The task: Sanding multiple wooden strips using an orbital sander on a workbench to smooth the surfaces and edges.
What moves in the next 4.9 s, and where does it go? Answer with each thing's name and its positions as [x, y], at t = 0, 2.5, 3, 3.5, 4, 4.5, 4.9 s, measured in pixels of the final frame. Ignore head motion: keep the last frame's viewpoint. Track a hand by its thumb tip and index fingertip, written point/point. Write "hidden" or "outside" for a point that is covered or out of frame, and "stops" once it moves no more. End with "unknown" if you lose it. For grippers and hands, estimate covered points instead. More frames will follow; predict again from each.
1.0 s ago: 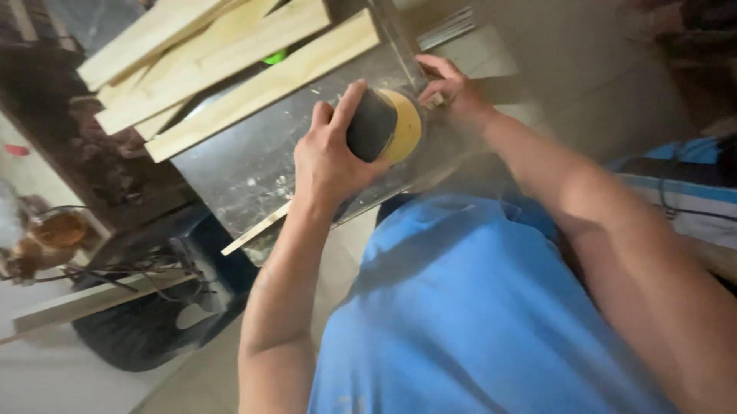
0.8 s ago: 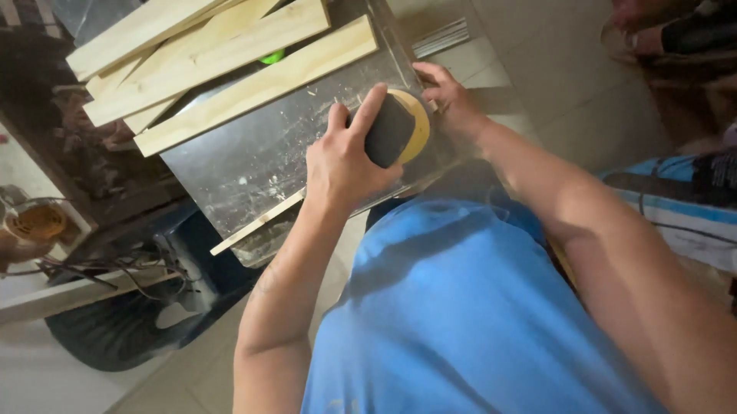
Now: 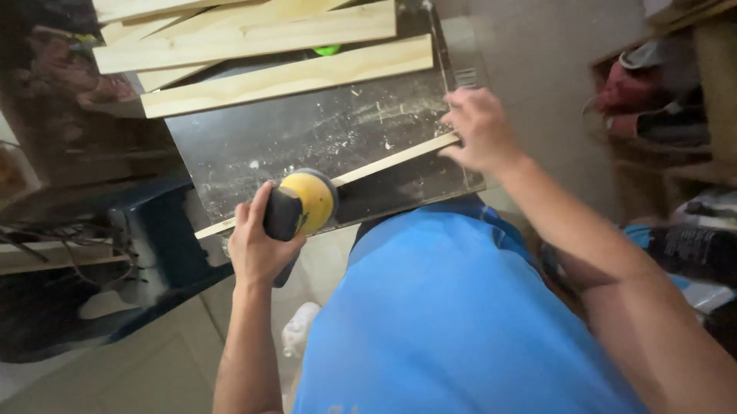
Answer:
yellow and black orbital sander: [298, 206] hidden hidden [209, 234] [163, 267] [174, 270] [181, 267]
long wide pine plank: [343, 179] [283, 71] stops
long pine strip with striped grain: hidden hidden outside [520, 91] [302, 161] [285, 145] [284, 135]
long pine strip: hidden hidden outside [493, 94] [282, 175] [268, 174] [283, 169]
short pine strip: hidden hidden hidden [519, 154] [322, 174] [309, 172] [325, 168]
short pine strip: hidden hidden hidden [503, 161] [328, 182] [315, 179] [327, 178]

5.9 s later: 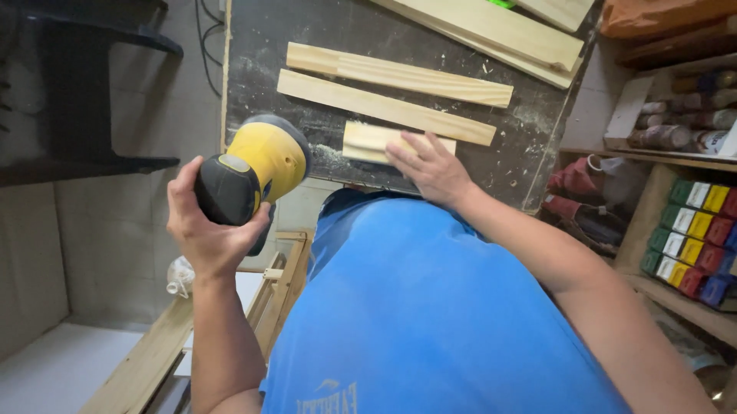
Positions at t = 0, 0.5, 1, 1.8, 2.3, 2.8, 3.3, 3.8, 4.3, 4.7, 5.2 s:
yellow and black orbital sander: [253, 169] [259, 174] [282, 176] [398, 103] [322, 52] [411, 79] [288, 41] [411, 67] [299, 53] [386, 64] [450, 82]
long pine strip with striped grain: [398, 75] [398, 75] [397, 82] [437, 82] stops
long pine strip: [386, 108] [386, 108] [387, 108] [451, 97] stops
short pine strip: [394, 138] [391, 126] [397, 130] [408, 131] stops
left hand: [261, 201]/[191, 155] [267, 208]/[201, 161] [283, 213]/[238, 163] [407, 128]/[396, 62] [316, 63]/outside [423, 100]/[412, 37] [289, 52]/outside [423, 82]/[412, 22] [299, 69]/outside [397, 84]/[377, 15] [453, 104]/[454, 42]
right hand: [400, 171]/[385, 154] [390, 180]/[382, 138] [405, 172]/[406, 90] [424, 175]/[448, 94] [428, 179]/[447, 94] [428, 173]/[448, 98] [427, 173]/[449, 93] [429, 173]/[450, 96] [428, 173]/[451, 92] [427, 173]/[452, 95] [488, 158]/[521, 103]

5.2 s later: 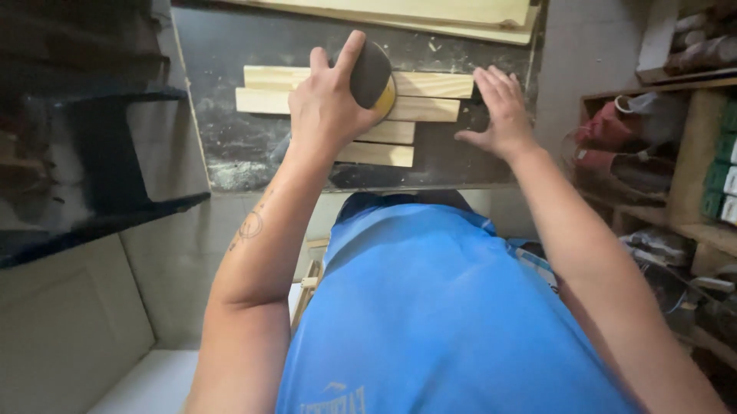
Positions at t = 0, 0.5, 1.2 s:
yellow and black orbital sander: [370, 78] [441, 84] [406, 80]
left hand: [381, 99]/[359, 38] [442, 108]/[445, 40] [410, 105]/[402, 32]
right hand: [456, 137]/[474, 72] [454, 123]/[474, 73] [439, 122]/[460, 78]

